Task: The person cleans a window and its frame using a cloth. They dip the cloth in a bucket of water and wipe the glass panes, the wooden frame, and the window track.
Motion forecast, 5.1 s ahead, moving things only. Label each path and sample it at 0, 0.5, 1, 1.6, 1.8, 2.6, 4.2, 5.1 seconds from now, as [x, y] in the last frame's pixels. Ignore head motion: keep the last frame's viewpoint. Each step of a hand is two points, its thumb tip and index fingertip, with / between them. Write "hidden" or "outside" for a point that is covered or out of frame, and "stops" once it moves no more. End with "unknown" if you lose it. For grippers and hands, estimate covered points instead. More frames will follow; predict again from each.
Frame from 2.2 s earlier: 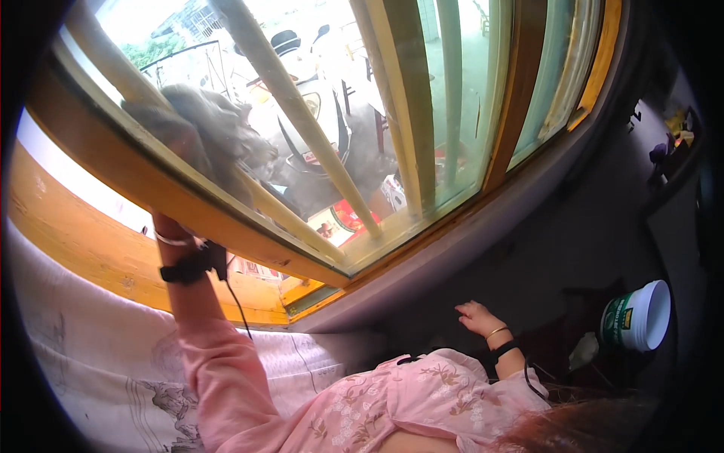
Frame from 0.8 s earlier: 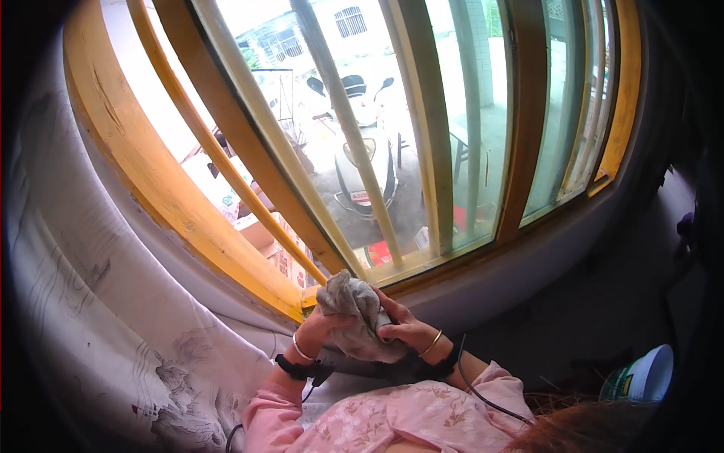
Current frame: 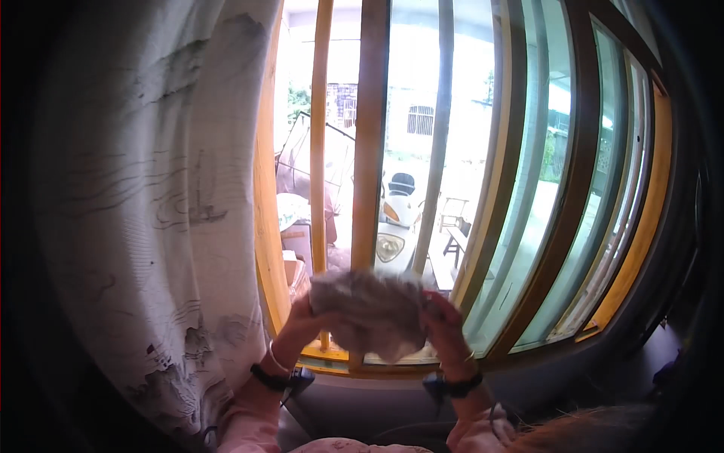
grey cleaning cloth: [369, 314] [388, 110] [349, 295] [328, 375] [344, 372] [598, 107] [268, 0] [236, 327]
white curtain with ink landscape print: [164, 226] [164, 226] [164, 226] [164, 226] [164, 226] [164, 226] [71, 185] [55, 231]
left hand: [339, 316]/[340, 290] [384, 108]/[380, 72] [352, 314]/[342, 292] [328, 388]/[329, 369] [347, 381]/[350, 365] [299, 308]/[286, 286] [136, 255]/[112, 235] [132, 267]/[116, 239]
right hand: [418, 313]/[421, 293] [423, 100]/[409, 78] [371, 303]/[362, 289] [340, 397]/[333, 387] [342, 395]/[353, 364] [591, 83]/[596, 78] outside [249, 339]/[234, 329]

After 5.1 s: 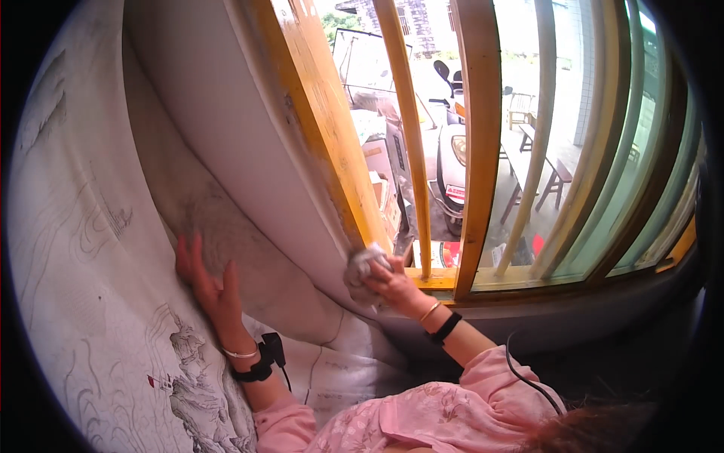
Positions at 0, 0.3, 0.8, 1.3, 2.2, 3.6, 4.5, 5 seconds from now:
grey cleaning cloth: [365, 275] [400, 310] outside outside [399, 258] [424, 296] [420, 302] [412, 302]
white curtain with ink landscape print: [113, 283] [79, 195] [93, 112] [92, 182] [117, 251] [177, 266] stops
left hand: [233, 260]/[200, 235] [258, 250]/[220, 221] [309, 244]/[279, 207] [310, 247]/[285, 205] [292, 235]/[271, 188] [363, 300]/[372, 277] [402, 295]/[393, 274] [404, 304]/[403, 283]
right hand: [381, 286]/[365, 279] [408, 317]/[398, 297] unknown

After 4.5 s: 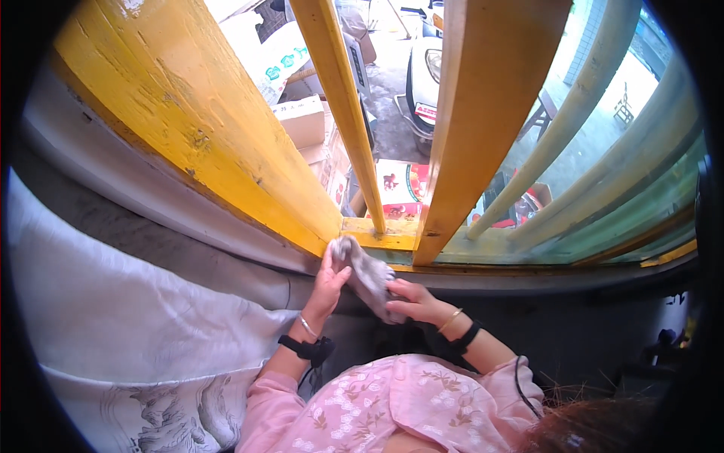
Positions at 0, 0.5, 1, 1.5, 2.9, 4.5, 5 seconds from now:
grey cleaning cloth: [368, 277] [361, 271] [363, 251] [367, 266] [381, 282] [343, 281] [358, 284]
left hand: [350, 268]/[341, 243] [356, 269]/[355, 246] [360, 228]/[364, 221] [356, 252]/[363, 246] [382, 262]/[385, 257] [343, 266]/[342, 255] [371, 256]/[375, 254]
right hand: [388, 307]/[383, 289] [372, 302]/[362, 281] [369, 278]/[364, 255] [370, 299]/[363, 275] [384, 308]/[379, 289] [359, 313]/[351, 293] [377, 306]/[370, 285]

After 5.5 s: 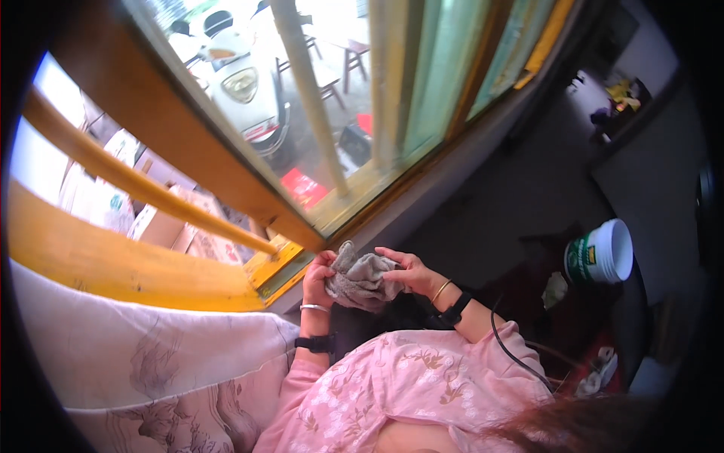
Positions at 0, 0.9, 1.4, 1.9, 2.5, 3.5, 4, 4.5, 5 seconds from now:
grey cleaning cloth: [362, 279] [508, 224] [627, 240] [598, 262] [586, 271] hidden hidden hidden [587, 267]
left hand: [331, 272]/[334, 256] [523, 197]/[526, 185] [550, 172]/[551, 168] [585, 168]/[587, 167] [581, 183]/[581, 183] [619, 220]/[621, 225] [623, 252]/[626, 260] [599, 254]/[597, 260] [582, 252]/[576, 257]
right hand: [385, 277]/[375, 250] [532, 222]/[532, 211] [633, 245]/[638, 244] [605, 289]/[607, 287] [571, 263]/[569, 264] [589, 258]/[587, 257] [643, 247]/[645, 245] [628, 254]/[633, 257] [609, 225]/[613, 232]

